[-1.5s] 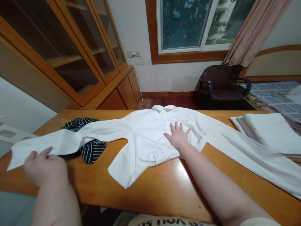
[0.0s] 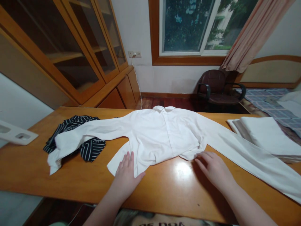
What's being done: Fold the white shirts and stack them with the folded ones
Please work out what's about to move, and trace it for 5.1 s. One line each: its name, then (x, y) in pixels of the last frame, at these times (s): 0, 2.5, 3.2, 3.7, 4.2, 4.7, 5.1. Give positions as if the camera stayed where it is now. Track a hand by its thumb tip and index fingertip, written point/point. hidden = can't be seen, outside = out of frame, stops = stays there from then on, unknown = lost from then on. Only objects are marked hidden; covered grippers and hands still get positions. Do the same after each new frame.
white long-sleeved button-up shirt: (164, 135) (170, 153) (170, 157) (171, 159) (170, 159) (168, 161) (168, 162)
left hand: (140, 170)/(132, 153) (109, 158)/(111, 148) (140, 186)/(146, 171) (141, 189)/(152, 182) (154, 208)/(156, 191) outside (155, 216)/(167, 190)
right hand: (197, 160)/(196, 159) (228, 165)/(225, 163) (203, 173)/(201, 161) (188, 195)/(180, 174) (191, 219)/(178, 185) (187, 217)/(173, 186) (189, 212)/(179, 181)

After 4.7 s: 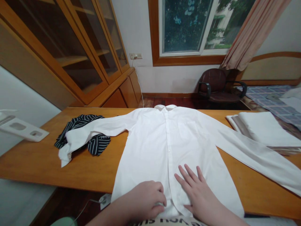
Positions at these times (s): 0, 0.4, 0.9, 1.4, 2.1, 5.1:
left hand: (162, 212)/(166, 210) (158, 203)/(169, 180) (154, 207)/(169, 185) (179, 152)/(181, 139) (176, 143)/(175, 132) (169, 131)/(171, 130)
right hand: (188, 204)/(174, 177) (189, 197)/(180, 171) (185, 150)/(186, 137) unknown

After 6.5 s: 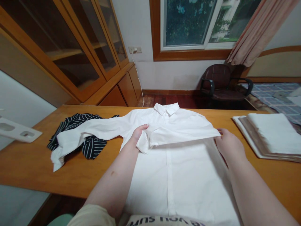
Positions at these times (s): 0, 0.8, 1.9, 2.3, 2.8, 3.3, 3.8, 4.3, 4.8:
left hand: (149, 128)/(150, 126) (147, 136)/(147, 134) (150, 130)/(150, 132) (150, 130)/(150, 132) (150, 130)/(150, 133) (149, 130)/(150, 133) (150, 131)/(150, 133) (151, 133)/(148, 137) (152, 133)/(149, 137)
right hand: (218, 134)/(218, 131) (215, 136)/(215, 134) (202, 113)/(205, 118) (204, 114)/(205, 114) (197, 116)/(197, 118) (194, 119)/(195, 114) (210, 112)/(209, 109) (205, 115)/(205, 109) (205, 111)/(202, 109)

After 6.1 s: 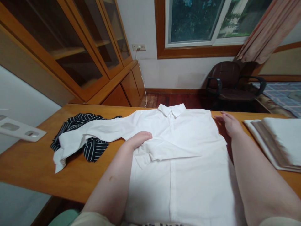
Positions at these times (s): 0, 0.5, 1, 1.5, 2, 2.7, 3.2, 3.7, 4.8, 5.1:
left hand: (152, 138)/(149, 141) (153, 140)/(156, 139) (152, 139)/(153, 138) (152, 142)/(153, 141) (147, 147)/(148, 143) (140, 152)/(140, 147) (145, 153)/(144, 147) (166, 149)/(167, 137) unknown
right hand: (222, 115)/(220, 113) (216, 133)/(218, 135) (221, 131)/(222, 137) (218, 133)/(221, 138) (217, 132)/(220, 138) (216, 132)/(220, 138) (219, 130)/(219, 135) (207, 136)/(207, 127) (228, 132)/(226, 132) (226, 150)/(223, 144)

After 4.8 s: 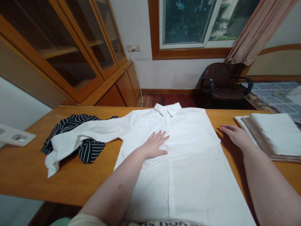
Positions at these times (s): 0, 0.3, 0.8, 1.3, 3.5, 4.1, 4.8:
right hand: (221, 128)/(219, 128) (219, 145)/(216, 139) (218, 140)/(218, 140) (219, 141)/(219, 142) unknown

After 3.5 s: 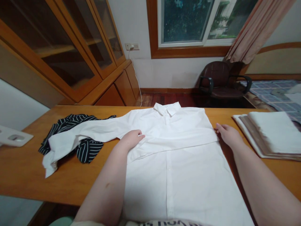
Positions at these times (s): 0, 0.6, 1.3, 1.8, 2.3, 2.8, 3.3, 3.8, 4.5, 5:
left hand: (144, 136)/(141, 138) (145, 136)/(141, 138) (145, 135)/(141, 138) (145, 135)/(142, 138) (145, 136)/(142, 138) (144, 137)/(142, 134) (218, 158)/(211, 149) (224, 159)/(220, 145) (225, 156)/(220, 142) (224, 158)/(223, 148)

